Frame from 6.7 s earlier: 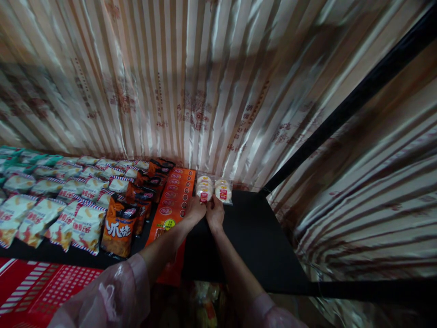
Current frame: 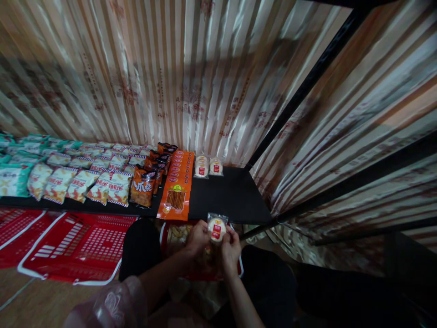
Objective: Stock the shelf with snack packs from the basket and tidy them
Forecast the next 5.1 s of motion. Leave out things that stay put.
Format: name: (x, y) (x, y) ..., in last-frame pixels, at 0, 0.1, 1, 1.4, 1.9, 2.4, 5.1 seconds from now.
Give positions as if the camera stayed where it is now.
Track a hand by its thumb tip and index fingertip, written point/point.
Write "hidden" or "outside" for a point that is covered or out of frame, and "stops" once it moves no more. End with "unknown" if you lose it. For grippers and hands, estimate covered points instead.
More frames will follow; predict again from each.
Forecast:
round white snack pack with red label: (217, 229) (217, 227) (216, 208) (216, 204) (218, 197) (219, 193) (219, 170)
right hand: (226, 233)/(225, 228) (225, 230)/(225, 225) (223, 210)/(223, 206) (223, 207)/(222, 202) (225, 200)/(223, 196) (225, 196)/(224, 192) unknown

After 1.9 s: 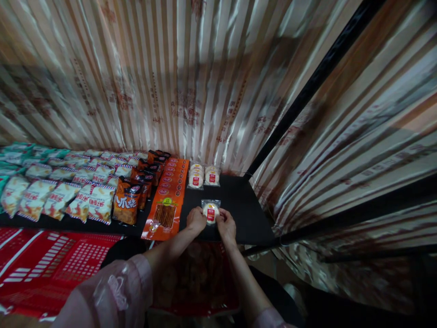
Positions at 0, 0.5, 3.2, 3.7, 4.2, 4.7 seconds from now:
round white snack pack with red label: (211, 212) (213, 207) (214, 181) stops
left hand: (202, 217)/(204, 215) (205, 212)/(207, 211) (209, 188)/(211, 185) (212, 190)/(213, 187) (216, 197)/(216, 197) (214, 219)/(216, 220)

